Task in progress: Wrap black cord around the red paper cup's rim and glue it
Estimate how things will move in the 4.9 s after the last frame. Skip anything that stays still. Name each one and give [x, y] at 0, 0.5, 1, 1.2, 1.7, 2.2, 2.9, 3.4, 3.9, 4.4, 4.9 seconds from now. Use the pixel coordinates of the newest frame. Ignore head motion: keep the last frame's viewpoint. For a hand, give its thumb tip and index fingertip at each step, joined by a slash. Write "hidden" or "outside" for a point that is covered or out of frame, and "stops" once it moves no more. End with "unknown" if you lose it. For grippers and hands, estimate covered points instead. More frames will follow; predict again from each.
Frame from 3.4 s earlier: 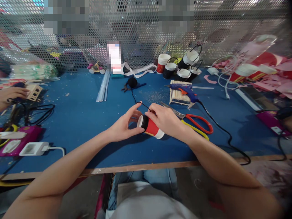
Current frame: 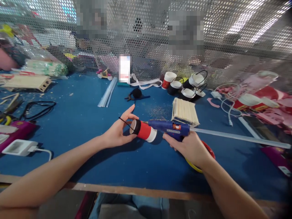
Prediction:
blue hot glue gun: [171, 128] [170, 132] [168, 139] [167, 139] [168, 139] [169, 136] [168, 134] [169, 137] [169, 134] [168, 138] [167, 141]
right hand: [163, 134]/[166, 136] [166, 134]/[164, 137] [166, 141]/[164, 143] [167, 142]/[163, 144] [167, 142]/[163, 144] [168, 139]/[163, 141] [168, 136]/[164, 138] [168, 140]/[164, 141] [169, 137]/[164, 138] [168, 141]/[164, 145] [168, 144]/[163, 146]

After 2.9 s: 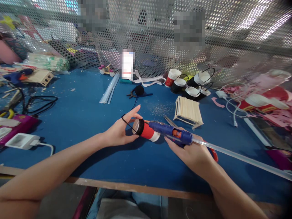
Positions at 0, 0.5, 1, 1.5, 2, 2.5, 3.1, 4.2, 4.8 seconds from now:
black cord: [126, 122] [126, 119] [126, 122] [126, 117] [126, 116] [125, 122] [125, 123] [125, 115] [126, 117]
blue hot glue gun: [172, 133] [173, 136] [173, 133] [171, 137] [170, 140] [174, 133] hidden [170, 140] [172, 134]
left hand: [138, 136]/[140, 106] [138, 134]/[138, 103] [138, 136]/[141, 106] [138, 133]/[135, 101] [139, 133]/[135, 101] [137, 137]/[141, 107] [138, 138]/[144, 110] [139, 133]/[135, 101] [139, 134]/[137, 101]
right hand: [171, 135]/[166, 136] [171, 139]/[167, 140] [172, 136]/[167, 137] [171, 140]/[166, 143] [170, 143]/[165, 144] [170, 136]/[167, 139] unknown

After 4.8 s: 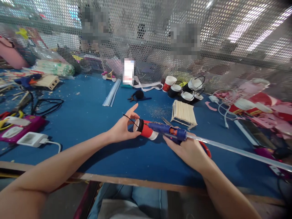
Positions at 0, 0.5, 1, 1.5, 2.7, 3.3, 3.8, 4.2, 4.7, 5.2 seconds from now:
red paper cup with black cord wrapping: [146, 130] [147, 129] [147, 131] [146, 132] [153, 141] [150, 142] [149, 142] [147, 141] [147, 140] [149, 139]
black cord: [128, 117] [129, 119] [130, 119] [130, 121] [145, 114] [145, 116] [142, 118] [142, 117] [141, 116] [143, 112]
blue hot glue gun: [169, 131] [171, 119] [186, 107] [188, 112] stops
left hand: [140, 133]/[138, 104] [140, 135]/[140, 105] [140, 134]/[140, 106] [141, 137]/[141, 107] [143, 147]/[151, 120] [148, 151]/[147, 117] [148, 149]/[147, 117] [147, 150]/[149, 118] [144, 141]/[145, 117] [145, 140]/[144, 120]
right hand: [168, 134]/[166, 138] [165, 127]/[170, 130] [185, 108]/[190, 114] [137, 129]/[138, 126] [149, 123]/[154, 128] [149, 126]/[152, 130] [147, 127]/[151, 132] [147, 128]/[151, 132] [147, 129]/[148, 132] [146, 120]/[150, 125]

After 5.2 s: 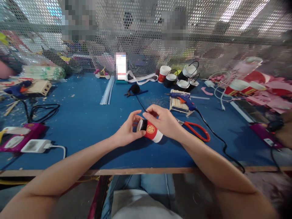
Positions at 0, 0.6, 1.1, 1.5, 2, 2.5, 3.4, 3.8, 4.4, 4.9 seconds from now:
red paper cup with black cord wrapping: [150, 130] [155, 137] [151, 126] [150, 125] [149, 124] [148, 124] [148, 123] [148, 122] [149, 124] [150, 124]
black cord: [141, 105] [134, 109] [130, 116] [131, 116] [131, 113] [130, 112] [130, 112] [131, 112] [131, 114] [132, 116]
blue hot glue gun: [183, 99] [183, 99] [185, 94] [186, 91] [175, 113] [174, 122] [173, 127] [173, 129] [173, 123] [172, 120]
left hand: [146, 132]/[143, 113] [149, 141]/[145, 108] [145, 130]/[132, 101] [145, 131]/[133, 101] [144, 128]/[135, 100] [144, 127]/[135, 101] [144, 127]/[135, 101] [143, 128]/[136, 101] [143, 130]/[139, 102] [142, 131]/[141, 103]
right hand: [145, 113]/[149, 117] [143, 94]/[142, 100] unknown

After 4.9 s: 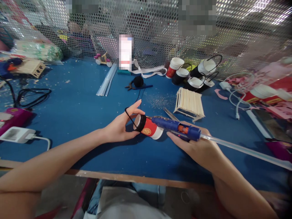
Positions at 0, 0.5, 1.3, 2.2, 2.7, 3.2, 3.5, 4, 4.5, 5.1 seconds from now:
red paper cup with black cord wrapping: [149, 127] [149, 127] [148, 124] [149, 127] [148, 125] [149, 129] [150, 135] [152, 135] stops
black cord: [128, 114] [128, 114] [128, 110] [129, 112] [128, 112] [129, 113] [130, 115] [144, 107] [147, 106] [147, 107]
blue hot glue gun: [178, 128] [178, 128] [176, 136] [176, 127] [200, 94] [190, 96] [195, 103] stops
left hand: [139, 133]/[141, 101] [139, 134]/[141, 101] [141, 130]/[135, 96] [140, 133]/[138, 99] [140, 131]/[137, 98] [141, 134]/[138, 98] [142, 137]/[140, 100] [143, 139]/[139, 100] [142, 143]/[143, 105] [143, 144]/[146, 106]
right hand: [173, 131]/[169, 134] [172, 131]/[170, 135] [169, 140]/[173, 143] [167, 131]/[170, 133] [192, 100]/[194, 105] [189, 97]/[194, 101] [138, 122]/[140, 120] [149, 117]/[153, 120] [150, 117]/[154, 122] [150, 119]/[156, 124]

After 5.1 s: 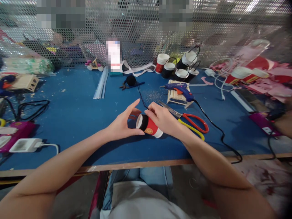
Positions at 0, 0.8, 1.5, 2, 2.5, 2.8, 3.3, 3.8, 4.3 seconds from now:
red paper cup with black cord wrapping: [150, 126] [149, 124] [148, 126] [146, 126] [156, 148] [155, 138] [150, 124] [145, 119] [142, 115]
black cord: [142, 100] [143, 102] [142, 104] [140, 103] [135, 113] [127, 113] [126, 112] [125, 110] [122, 106]
blue hot glue gun: [181, 89] [181, 89] [181, 89] [181, 89] [181, 89] [181, 89] [178, 88] [172, 95] hidden
left hand: [143, 133]/[140, 100] [143, 130]/[143, 103] [144, 127]/[142, 106] [143, 128]/[142, 107] [148, 148]/[157, 128] [146, 142]/[143, 102] [144, 128]/[133, 95] [140, 124]/[131, 93] [138, 120]/[130, 92]
right hand: [146, 111]/[152, 114] [147, 111]/[152, 115] [146, 113]/[150, 117] [143, 115]/[146, 119] [126, 93]/[130, 96] [143, 96]/[146, 104] [181, 94]/[183, 91] [166, 104]/[168, 104] unknown

